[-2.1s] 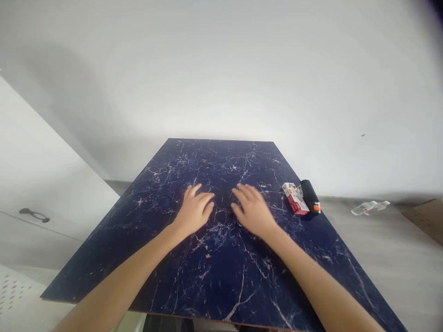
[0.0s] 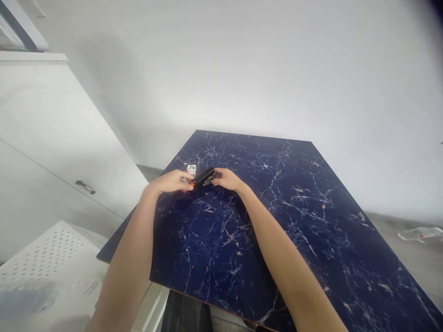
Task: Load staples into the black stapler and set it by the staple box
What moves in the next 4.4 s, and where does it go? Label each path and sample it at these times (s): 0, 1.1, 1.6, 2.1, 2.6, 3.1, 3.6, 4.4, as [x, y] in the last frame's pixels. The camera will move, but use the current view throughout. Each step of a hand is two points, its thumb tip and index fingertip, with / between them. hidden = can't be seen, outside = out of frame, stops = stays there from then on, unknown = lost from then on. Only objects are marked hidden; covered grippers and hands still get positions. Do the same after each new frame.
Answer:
small closed red and white staple box: hidden hidden [185, 186] [178, 198] [188, 200] stops
left hand: [194, 188]/[199, 185] [187, 186]/[189, 175] [185, 184]/[186, 178] [177, 203]/[179, 189] [191, 195]/[194, 181] [192, 195]/[192, 190] [191, 194]/[192, 188] [257, 234]/[262, 213]
right hand: [214, 182]/[210, 177] [219, 173]/[220, 170] [226, 175]/[219, 176] [226, 165]/[225, 164] [227, 174]/[228, 169] [218, 181]/[212, 177] [220, 186]/[211, 176] [255, 225]/[248, 202]

